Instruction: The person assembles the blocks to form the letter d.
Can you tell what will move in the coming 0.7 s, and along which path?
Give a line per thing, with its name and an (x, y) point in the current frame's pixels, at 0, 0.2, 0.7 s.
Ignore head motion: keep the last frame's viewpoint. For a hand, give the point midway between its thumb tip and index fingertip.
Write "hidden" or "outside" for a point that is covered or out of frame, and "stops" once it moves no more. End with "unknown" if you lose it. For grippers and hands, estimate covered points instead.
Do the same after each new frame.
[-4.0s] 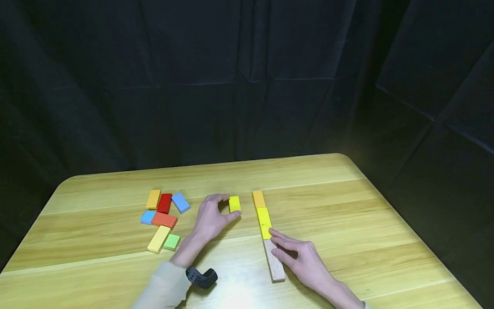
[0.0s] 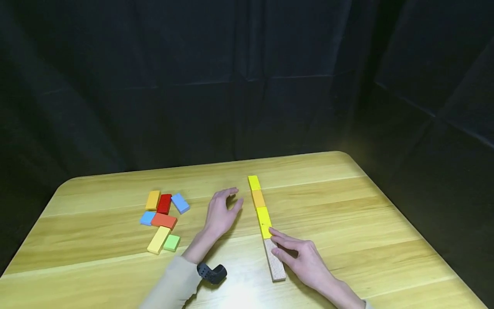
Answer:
left hand: (249, 192) (246, 199) (222, 218)

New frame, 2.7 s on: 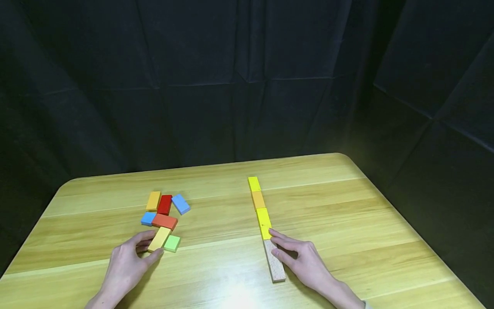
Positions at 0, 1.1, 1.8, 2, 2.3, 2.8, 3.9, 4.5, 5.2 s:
pale yellow block: (160, 239) (157, 235) (165, 237) (171, 237) (179, 237) (200, 232) (233, 219) (242, 215) (246, 213)
left hand: (173, 237) (169, 233) (176, 234) (180, 237) (190, 235) (208, 230) (240, 216) (249, 211) (252, 209)

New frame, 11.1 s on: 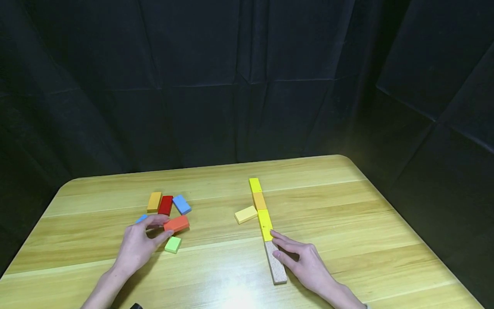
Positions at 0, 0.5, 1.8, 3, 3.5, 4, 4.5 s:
orange-red block: (177, 225) (189, 222) (221, 228) (226, 225) stops
left hand: (183, 222) (196, 222) (228, 227) (234, 224) (234, 224) (234, 224) (221, 214)

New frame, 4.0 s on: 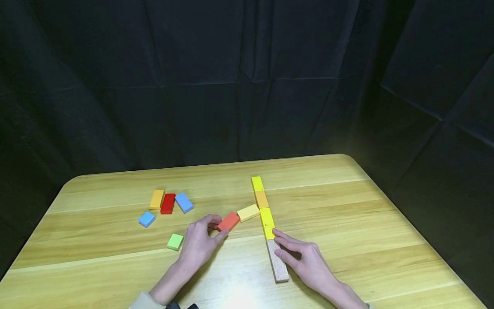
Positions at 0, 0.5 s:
left hand: (236, 222) (224, 212)

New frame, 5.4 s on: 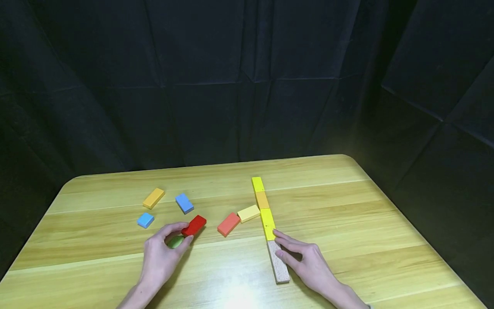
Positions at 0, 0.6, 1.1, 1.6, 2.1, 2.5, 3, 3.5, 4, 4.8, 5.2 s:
dark red block: (194, 227) (202, 234) (205, 240) (210, 243) (213, 245) (217, 246) stops
left hand: (202, 227) (210, 235) (215, 243) (220, 246) (223, 248) (225, 252) (227, 252) (226, 249) (224, 245) (189, 209) (173, 201)

